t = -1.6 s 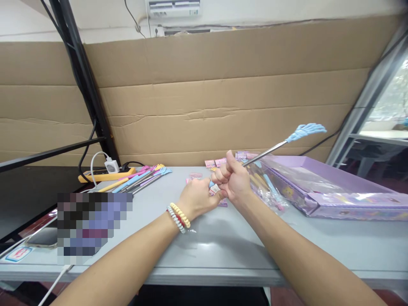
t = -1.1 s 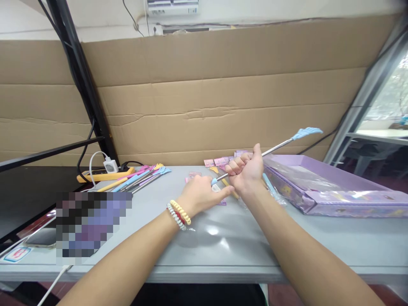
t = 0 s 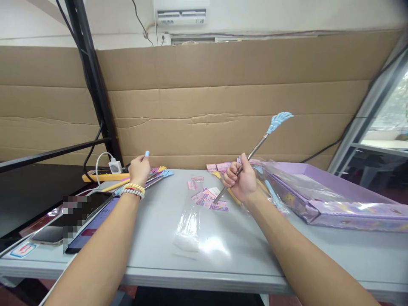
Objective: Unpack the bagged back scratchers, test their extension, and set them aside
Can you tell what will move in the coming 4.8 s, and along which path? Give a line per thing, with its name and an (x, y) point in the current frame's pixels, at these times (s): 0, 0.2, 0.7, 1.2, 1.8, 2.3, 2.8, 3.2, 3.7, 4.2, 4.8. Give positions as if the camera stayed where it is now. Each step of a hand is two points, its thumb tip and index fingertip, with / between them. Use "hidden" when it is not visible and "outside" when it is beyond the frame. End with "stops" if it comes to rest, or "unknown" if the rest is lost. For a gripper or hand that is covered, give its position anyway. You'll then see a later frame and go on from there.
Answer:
blue telescopic back scratcher: (254, 151) (255, 149) (255, 150) (257, 157) (226, 159) (211, 170) (205, 177) (205, 179) (171, 169) (164, 175) (164, 175)
left hand: (150, 157)/(152, 159) (143, 167)/(144, 163) (147, 172)/(145, 169) (211, 185)/(213, 181) (195, 169)/(189, 179) (184, 169)/(178, 183) (199, 175)/(190, 184) (202, 182)/(205, 183) (166, 176)/(173, 168) (160, 179)/(165, 176) (161, 180)/(164, 178)
right hand: (243, 151)/(239, 173) (243, 151)/(238, 173) (242, 151)/(235, 173) (232, 159)/(220, 176) (244, 155)/(229, 162) unknown

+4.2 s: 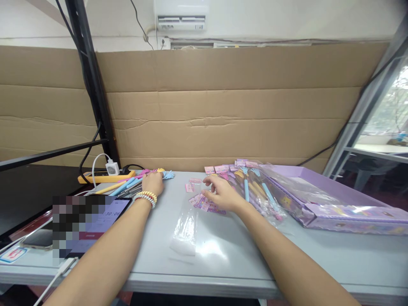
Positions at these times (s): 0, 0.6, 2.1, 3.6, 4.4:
blue telescopic back scratcher: (162, 178) (162, 177) (155, 183) stops
empty clear plastic bag: (186, 223) (186, 223) (198, 233) (189, 240) (180, 242)
small pink label card: (193, 184) (193, 184) (192, 190) (198, 194) (202, 193)
left hand: (158, 181)/(162, 178) (159, 182)/(162, 180) (192, 203)/(190, 182) (200, 193)/(201, 188) (202, 197)/(203, 184)
right hand: (204, 191)/(203, 185) (205, 193)/(204, 191) (207, 210)/(201, 200) (206, 191)/(203, 193) (206, 183)/(211, 191)

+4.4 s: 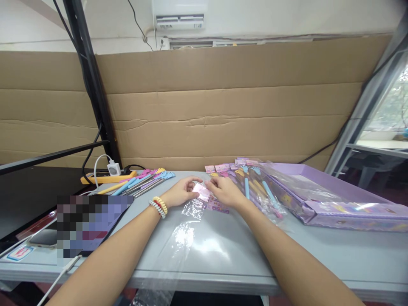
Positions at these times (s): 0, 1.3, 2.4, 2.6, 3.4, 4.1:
empty clear plastic bag: (180, 240) (176, 242) (171, 240) (173, 240) (187, 240) (200, 184)
small pink label card: (201, 191) (202, 192) (207, 186) (206, 189) (200, 193) (189, 189)
left hand: (202, 195)/(203, 183) (202, 202)/(206, 190) (200, 191)/(200, 182) (201, 193)/(201, 184) (200, 185)/(197, 192) (172, 163)/(172, 165)
right hand: (206, 182)/(211, 190) (208, 188)/(209, 192) (213, 174)/(213, 185) (207, 179)/(207, 187) (203, 189)/(205, 191) (207, 187)/(207, 185)

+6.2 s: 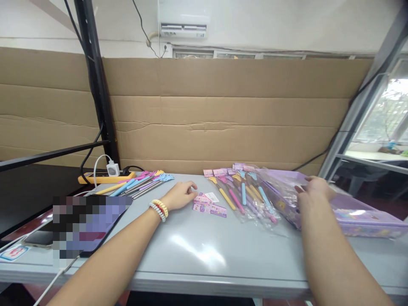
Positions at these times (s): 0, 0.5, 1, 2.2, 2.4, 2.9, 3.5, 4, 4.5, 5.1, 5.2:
pile of pink label cards: (209, 205) (209, 205) (209, 205) (199, 197) (200, 198) (203, 199) (196, 196) (196, 196) (197, 195) (193, 199) (193, 199)
yellow telescopic back scratcher: (224, 194) (224, 194) (224, 194) (224, 194) (224, 194) (220, 189) (219, 186) (219, 188) (216, 185) (205, 186) (202, 185)
clear plastic bag with pink header: (222, 192) (222, 192) (222, 192) (222, 192) (222, 192) (219, 188) (219, 186) (219, 188) (218, 188) (206, 185) (204, 184)
left hand: (197, 193)/(197, 192) (197, 195)/(196, 198) (195, 196)/(195, 198) (200, 202)/(198, 202) (204, 205)/(206, 199) (211, 209)/(205, 209) (207, 208)/(195, 188) (204, 205)/(196, 198) (203, 197)/(197, 193) (205, 183)/(206, 185) (205, 182)/(205, 185)
right hand: (312, 166)/(311, 160) (268, 165)/(271, 155) (230, 186)/(228, 182) (221, 198)/(226, 195) (220, 197)/(226, 195) (224, 194)/(226, 192) (223, 189)/(225, 197) (226, 191)/(226, 197) (221, 179)/(223, 188) (212, 183)/(214, 191) (209, 186)/(212, 194)

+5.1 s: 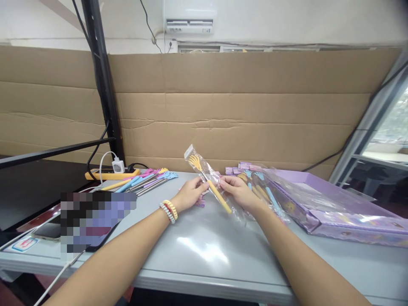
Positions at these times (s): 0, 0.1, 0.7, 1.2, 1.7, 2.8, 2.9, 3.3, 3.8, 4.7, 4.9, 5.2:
yellow telescopic back scratcher: (211, 184) (208, 184) (205, 187) (194, 176) (195, 173) (193, 174) (193, 174) (194, 175) (201, 180) (205, 180) (210, 182) (213, 184)
clear plastic bag with pink header: (212, 184) (210, 183) (207, 185) (195, 173) (189, 169) (182, 172) stops
left hand: (211, 182)/(212, 183) (210, 180)/(210, 183) (207, 177)/(203, 183) (193, 167)/(191, 171) (195, 166)/(191, 170) (194, 173)/(189, 169) (195, 174)/(191, 169) (196, 175)/(193, 169) (188, 165)/(190, 165) (177, 160)/(183, 162) (174, 160)/(179, 161) (178, 159)/(184, 163)
right hand: (218, 182)/(220, 190) (215, 184)/(217, 193) (210, 196)/(212, 201) (214, 203)/(211, 199) (223, 185)/(221, 185) (218, 187)/(219, 188) (217, 186)/(218, 187) (217, 185)/(218, 188) (221, 193)/(225, 194) (221, 192)/(226, 192) (226, 195)/(230, 194) (227, 196)/(227, 194)

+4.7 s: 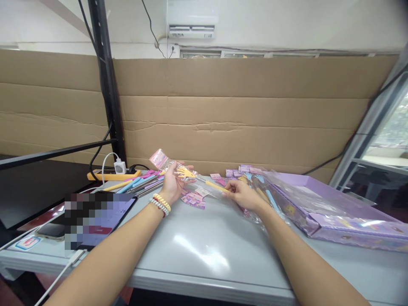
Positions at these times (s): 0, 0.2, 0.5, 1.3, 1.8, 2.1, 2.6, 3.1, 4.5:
yellow telescopic back scratcher: (206, 182) (210, 184) (213, 186) (222, 182) (224, 173) (215, 173) (223, 170) (220, 172) (228, 168)
clear plastic bag with pink header: (184, 175) (180, 173) (182, 175) (171, 172) (178, 176) (182, 178) (183, 172) (196, 183) (208, 232)
left hand: (178, 162)/(184, 164) (175, 162)/(180, 163) (179, 161)/(185, 165) (170, 159)/(173, 166) unknown
right hand: (222, 195)/(226, 195) (226, 198)/(230, 196) (227, 198)/(227, 196) (231, 194)/(234, 195) (221, 187)/(227, 190) (212, 198)/(218, 190) (219, 191)/(229, 190) (224, 199)/(229, 193) (221, 192)/(232, 191)

